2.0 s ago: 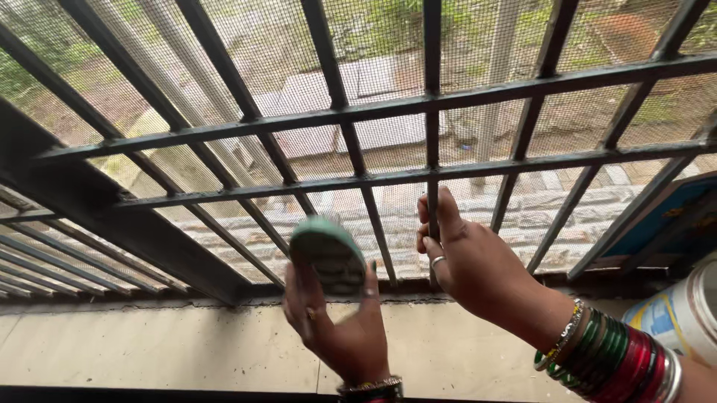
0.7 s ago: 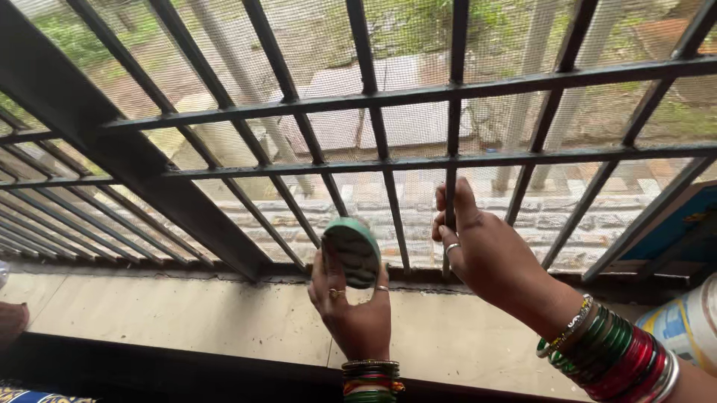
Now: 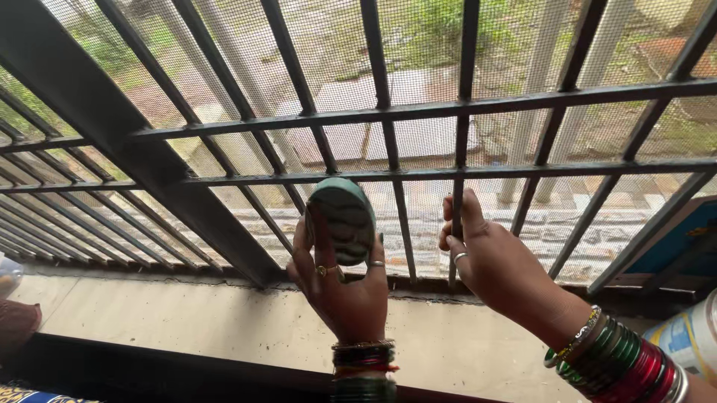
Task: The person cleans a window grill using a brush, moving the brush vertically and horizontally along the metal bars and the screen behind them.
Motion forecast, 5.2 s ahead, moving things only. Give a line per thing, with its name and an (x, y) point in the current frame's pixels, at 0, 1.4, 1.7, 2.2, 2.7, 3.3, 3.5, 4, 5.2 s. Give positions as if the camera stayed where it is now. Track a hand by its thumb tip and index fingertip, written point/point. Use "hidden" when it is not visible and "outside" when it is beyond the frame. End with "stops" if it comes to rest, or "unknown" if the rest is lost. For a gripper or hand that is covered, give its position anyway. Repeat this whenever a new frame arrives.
green oval scrub brush: (341, 222) (402, 171) (347, 169) (428, 177) (363, 174) (288, 167) (410, 156) (306, 165) (307, 182)
left hand: (377, 248)/(322, 222) (443, 217)/(390, 168) (402, 200)/(310, 182) (459, 226)/(382, 176) (398, 213)/(322, 181) (334, 196)/(260, 183) (442, 220)/(419, 170) (357, 198)/(309, 169) (351, 217)/(288, 178)
right hand: (450, 244)/(448, 201) (488, 141)/(506, 97) (487, 144)/(500, 102) (489, 146)/(510, 105) (502, 146)/(516, 104) (510, 147)/(534, 101) (510, 148)/(540, 91) (434, 121)/(461, 87) (407, 141)/(398, 121)

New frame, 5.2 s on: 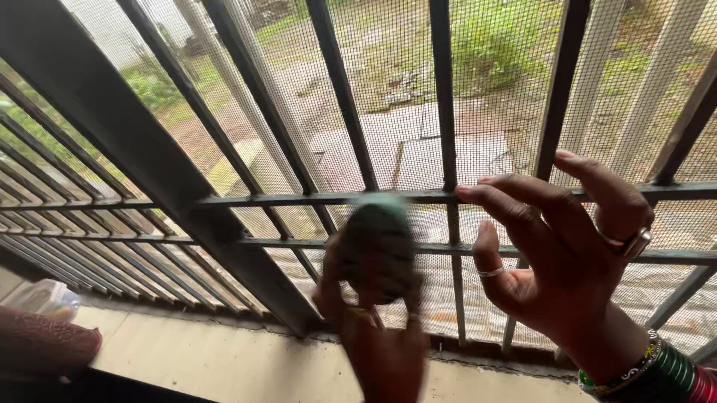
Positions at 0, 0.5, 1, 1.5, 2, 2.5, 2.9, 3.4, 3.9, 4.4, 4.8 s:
green oval scrub brush: (376, 249) (415, 242) (436, 252) (371, 236) (342, 222) (240, 219) (276, 170) (339, 171) (304, 115) (214, 67) (268, 77)
left hand: (418, 284)/(360, 247) (439, 299)/(405, 254) (363, 269)/(317, 246) (335, 271)/(343, 231) (353, 260)/(320, 236) (290, 241)/(247, 223) (344, 214)/(287, 186) (377, 223)/(328, 185) (347, 166)/(296, 125) (296, 136)/(233, 98) (311, 138)/(251, 101)
right hand: (490, 221)/(480, 199) (487, 222)/(485, 194) (493, 227)/(497, 193) (504, 219)/(499, 193) (499, 225)/(501, 189) (507, 218)/(499, 191) (501, 221)/(494, 190) (499, 215)/(491, 190) (414, 63)/outside (429, 56)/outside (429, 60)/outside

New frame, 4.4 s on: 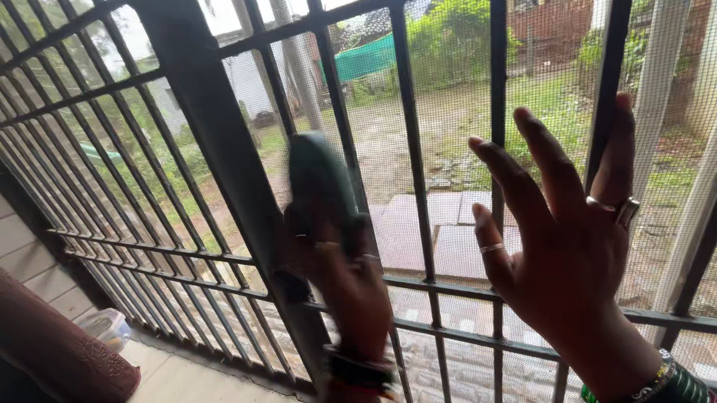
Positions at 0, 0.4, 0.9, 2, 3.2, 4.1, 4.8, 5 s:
green oval scrub brush: (323, 188) (359, 198) (306, 150) (334, 97) (343, 218) (394, 251) (357, 236) (405, 256)
left hand: (370, 240)/(333, 212) (383, 245)/(344, 214) (352, 200)/(318, 167) (371, 172)/(337, 136) (378, 252)/(333, 219) (412, 286)/(352, 251) (391, 283)/(349, 246) (421, 297)/(386, 256)
right hand: (483, 202)/(483, 149) (483, 204)/(478, 161) (487, 212)/(483, 173) (487, 209)/(487, 175) (492, 200)/(484, 173) (482, 202)/(479, 179) stops

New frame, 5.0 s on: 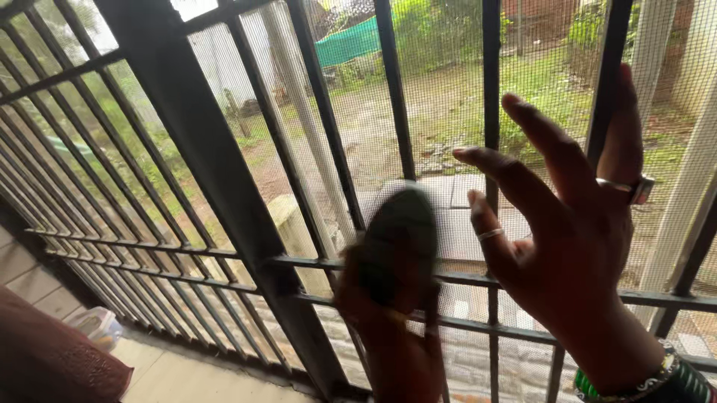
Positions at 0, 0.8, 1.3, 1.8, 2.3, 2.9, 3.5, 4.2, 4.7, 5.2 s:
green oval scrub brush: (399, 249) (348, 269) (429, 289) (343, 261) (416, 284) (366, 256) (565, 104) (561, 136) (483, 151) (483, 148)
left hand: (417, 292)/(379, 250) (380, 295)/(329, 264) (437, 305)/(392, 261) (385, 292)/(336, 263) (432, 303)/(390, 261) (403, 294)/(356, 252) (555, 206)/(465, 106) (459, 110)/(469, 72) (350, 112)/(476, 58) (367, 141)/(492, 129)
right hand: (479, 187)/(473, 163) (482, 189)/(476, 166) (474, 189)/(470, 171) (478, 188)/(475, 168) (473, 190)/(469, 172) (482, 192)/(481, 168) (534, 181)/(664, 68) (468, 190)/(610, 60) (430, 204)/(499, 80) (429, 182)/(460, 99)

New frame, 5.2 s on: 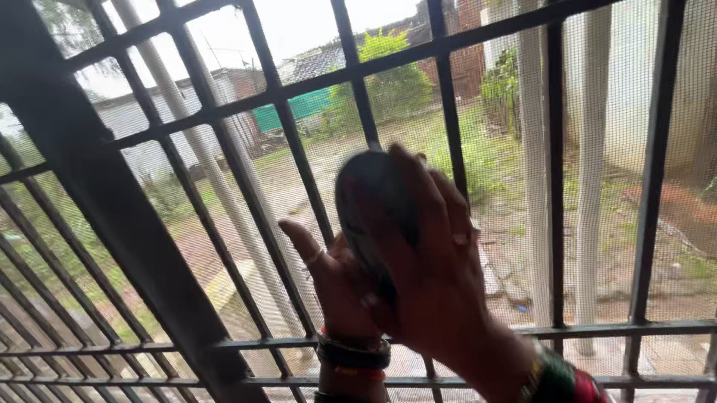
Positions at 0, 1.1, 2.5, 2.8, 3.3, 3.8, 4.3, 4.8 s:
green oval scrub brush: (379, 222) (452, 239) (526, 161) (529, 155) (436, 264) (326, 328) (365, 339) (374, 349)
left hand: (282, 219)/(386, 201) (286, 225)/(398, 185) (333, 242)/(401, 210) (335, 242)/(399, 214) (359, 254)/(367, 203) (280, 266)/(220, 236) (276, 287)/(243, 253) (265, 291)/(242, 274)
right hand: (338, 257)/(349, 184) (411, 274)/(425, 209) (484, 197)/(498, 149) (499, 204)/(498, 145) (418, 300)/(396, 262) (338, 361)/(287, 339) (342, 377)/(303, 374) (358, 386)/(314, 381)

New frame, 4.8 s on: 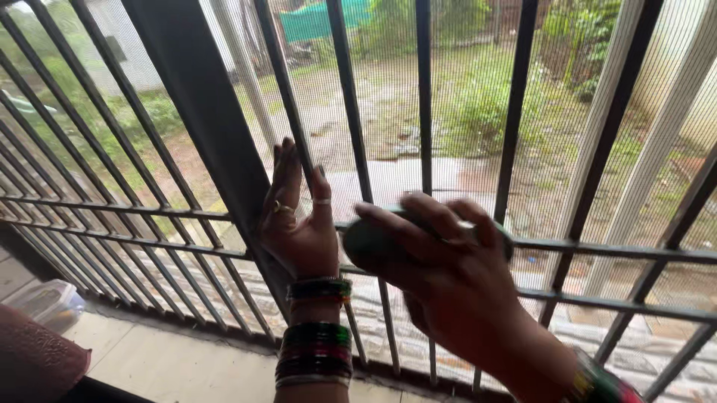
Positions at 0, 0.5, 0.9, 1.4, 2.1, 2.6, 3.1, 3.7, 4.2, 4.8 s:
green oval scrub brush: (426, 241) (385, 229) (379, 195) (240, 147) (237, 184) (227, 179) (213, 176) (198, 65) (229, 129) (195, 60)
left hand: (317, 169)/(297, 145) (309, 187)/(290, 160) (244, 197)/(211, 169) (246, 204)/(221, 179) (276, 213)/(259, 201) (280, 218)/(260, 203) (250, 218)/(243, 196) (273, 212)/(264, 201) (278, 218)/(252, 199) (251, 210)/(243, 201)
right hand: (402, 272)/(362, 258) (363, 263)/(316, 236) (350, 232)/(317, 203) (220, 210)/(181, 167) (215, 227)/(178, 192) (188, 224)/(151, 179) (178, 212)/(144, 185) (171, 121)/(130, 100) (202, 174)/(161, 148) (196, 123)/(144, 79)

